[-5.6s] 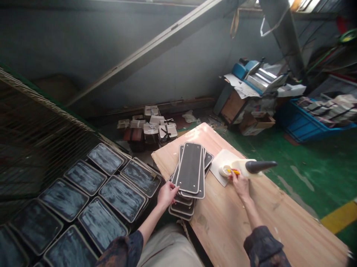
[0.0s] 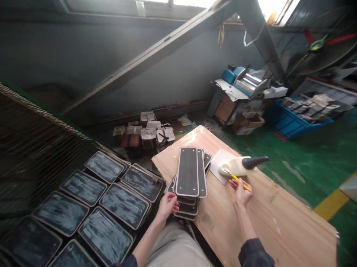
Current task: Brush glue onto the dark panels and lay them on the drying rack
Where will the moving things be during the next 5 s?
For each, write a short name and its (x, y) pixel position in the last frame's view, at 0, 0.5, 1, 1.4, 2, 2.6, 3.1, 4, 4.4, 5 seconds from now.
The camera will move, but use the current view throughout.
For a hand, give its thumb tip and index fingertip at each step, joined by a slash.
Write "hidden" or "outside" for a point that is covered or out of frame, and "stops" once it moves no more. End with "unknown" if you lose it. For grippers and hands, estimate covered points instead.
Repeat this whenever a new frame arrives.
yellow-handled glue brush: (238, 180) (236, 181) (215, 163) (197, 152) (196, 186) (190, 149) (184, 181) (183, 154) (182, 153) (187, 175)
left hand: (179, 194)/(176, 197) (177, 191)/(175, 195) (178, 188)/(177, 195) (178, 190)/(176, 197) (177, 191)/(176, 196) (177, 191)/(175, 195) (176, 190)/(174, 193) stops
right hand: (240, 178)/(242, 180) (237, 180)/(240, 181) (215, 167)/(215, 163) (196, 154)/(193, 152) (197, 186)/(193, 187) (189, 151)/(188, 149) (185, 181)/(183, 181) (183, 155)/(181, 153) (182, 155)/(180, 154) (188, 173)/(187, 174)

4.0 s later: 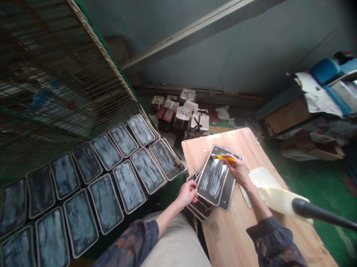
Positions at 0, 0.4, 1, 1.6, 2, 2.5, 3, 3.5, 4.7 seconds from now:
yellow-handled glue brush: (224, 158) (222, 156) (221, 185) (230, 157) (234, 162) (220, 202) (225, 206) (238, 178) (236, 162)
right hand: (224, 160)/(222, 155) (222, 159)/(219, 156) (225, 185)/(220, 183) (230, 160)/(226, 157) (233, 166)/(230, 163) (221, 208)/(218, 203) (229, 206)/(226, 204) (238, 183)/(237, 180) (237, 164)/(237, 162)

